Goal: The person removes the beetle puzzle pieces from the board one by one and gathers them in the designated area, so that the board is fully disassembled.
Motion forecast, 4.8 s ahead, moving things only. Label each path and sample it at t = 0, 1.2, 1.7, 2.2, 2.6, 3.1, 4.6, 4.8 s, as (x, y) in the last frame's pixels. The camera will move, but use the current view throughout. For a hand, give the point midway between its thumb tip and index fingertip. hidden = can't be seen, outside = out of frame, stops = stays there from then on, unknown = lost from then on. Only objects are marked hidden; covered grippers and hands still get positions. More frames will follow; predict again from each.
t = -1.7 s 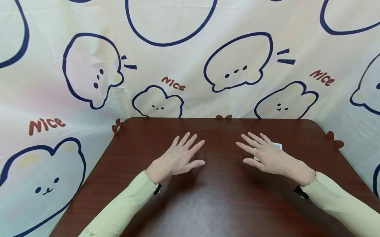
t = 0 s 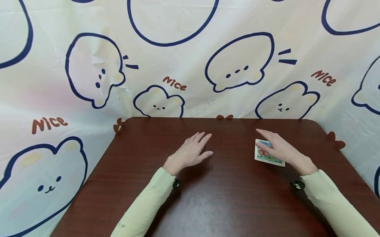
beetle puzzle board: (269, 154) (269, 154) (269, 154) (270, 153) (268, 152) (264, 152) (245, 156) (240, 155)
left hand: (208, 144) (221, 143) (229, 145) (234, 148) (236, 151) unknown
right hand: (253, 138) (271, 144) (274, 148) (274, 151) (272, 151) (267, 152) (246, 154) (242, 153)

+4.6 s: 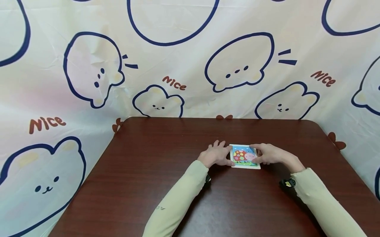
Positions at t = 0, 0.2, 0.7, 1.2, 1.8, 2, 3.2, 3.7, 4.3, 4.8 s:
beetle puzzle board: (245, 157) (240, 156) (229, 155) (225, 155) stops
left hand: (230, 155) (226, 154) (215, 154) (211, 154) unknown
right hand: (246, 154) (241, 153) (231, 153) (226, 152) (218, 143) (216, 143) (213, 148) stops

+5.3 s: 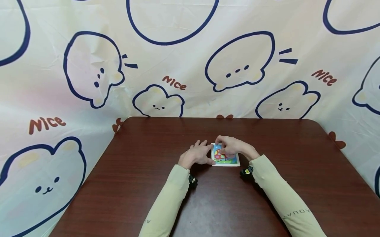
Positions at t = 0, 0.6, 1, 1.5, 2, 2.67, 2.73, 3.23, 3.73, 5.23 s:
blue corner puzzle piece with red tab: (217, 147) (217, 146) (217, 146) (216, 147) (217, 145) (226, 143) (227, 143) (237, 143) (245, 145) (249, 149)
right hand: (214, 149) (214, 148) (214, 147) (214, 146) (214, 142) (223, 141) (224, 141) (233, 141) (242, 142) (237, 137)

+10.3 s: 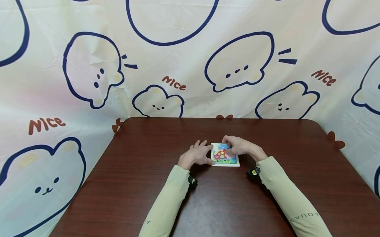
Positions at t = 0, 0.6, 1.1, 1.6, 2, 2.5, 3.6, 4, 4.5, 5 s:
blue edge puzzle piece: (224, 147) (223, 148) (224, 147) (224, 147) (228, 145) (239, 143) (258, 144) (260, 146) stops
right hand: (220, 149) (220, 151) (219, 150) (220, 149) (226, 147) (237, 144) (256, 143) (258, 145) (257, 146) (256, 142)

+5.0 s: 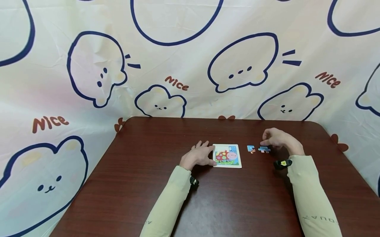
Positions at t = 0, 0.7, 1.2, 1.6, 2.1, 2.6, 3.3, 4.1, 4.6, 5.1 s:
sky-blue corner puzzle piece: (233, 149) (233, 149) (233, 149) (233, 149) (233, 149) (233, 149) (233, 149) (234, 149) (238, 147) (251, 147)
right hand: (259, 143) (242, 143) (234, 146) (232, 148) (230, 149) (229, 150) (229, 150) (231, 150) (234, 148) (248, 147)

